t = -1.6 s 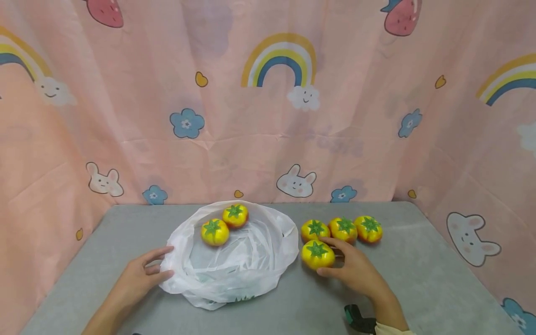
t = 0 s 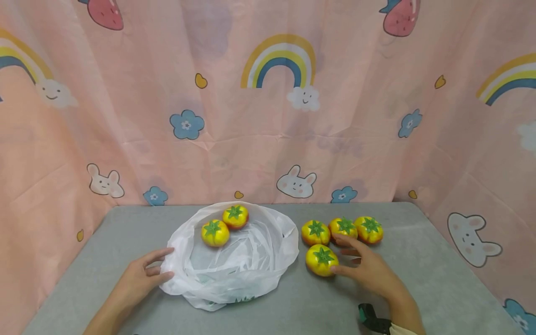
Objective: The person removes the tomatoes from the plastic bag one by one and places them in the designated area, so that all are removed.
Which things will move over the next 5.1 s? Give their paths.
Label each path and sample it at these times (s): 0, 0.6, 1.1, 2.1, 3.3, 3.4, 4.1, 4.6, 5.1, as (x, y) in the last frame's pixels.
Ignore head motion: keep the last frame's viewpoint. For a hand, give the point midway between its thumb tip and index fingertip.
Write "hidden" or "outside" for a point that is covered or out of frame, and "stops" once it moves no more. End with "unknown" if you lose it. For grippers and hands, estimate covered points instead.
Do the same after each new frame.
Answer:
yellow tomato with green stem: (215, 234) (215, 234) (215, 234) (214, 233) (207, 248) (208, 248) (225, 249) (242, 259) (254, 265)
right hand: (337, 249) (314, 236) (265, 226) (224, 229) (213, 246) (214, 246) (233, 248) (250, 256) (261, 264)

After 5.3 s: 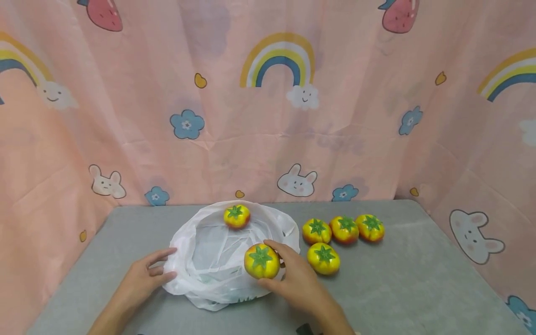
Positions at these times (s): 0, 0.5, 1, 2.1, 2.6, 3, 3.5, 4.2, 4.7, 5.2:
yellow tomato with green stem: (261, 262) (272, 260) (296, 253) (344, 243) (356, 247) (355, 252) stops
right hand: (268, 261) (279, 259) (302, 250) (349, 239) (361, 243) (360, 248) stops

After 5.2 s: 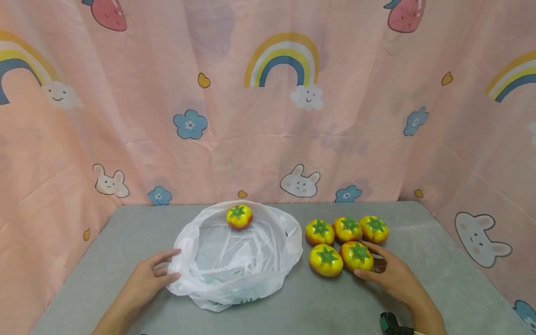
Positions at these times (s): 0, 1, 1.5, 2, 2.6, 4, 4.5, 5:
yellow tomato with green stem: (240, 216) (240, 216) (240, 216) (239, 214) (233, 225) (224, 230) (239, 235) (257, 250)
right hand: (363, 253) (320, 216) (270, 212) (248, 212) (242, 218) (232, 229) (247, 232) (265, 246)

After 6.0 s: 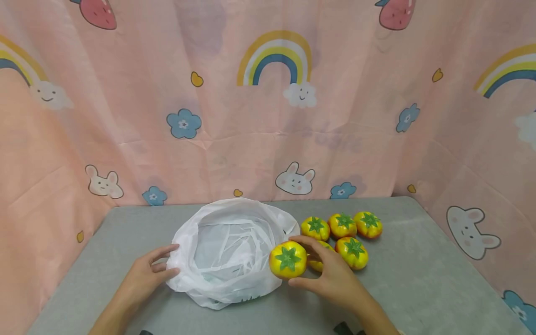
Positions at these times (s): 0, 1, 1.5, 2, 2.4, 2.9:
yellow tomato with green stem: (288, 260) (319, 250) (346, 243) (371, 240) (383, 238) (379, 244)
right hand: (295, 256) (327, 245) (353, 239) (377, 235) (389, 234) (387, 240)

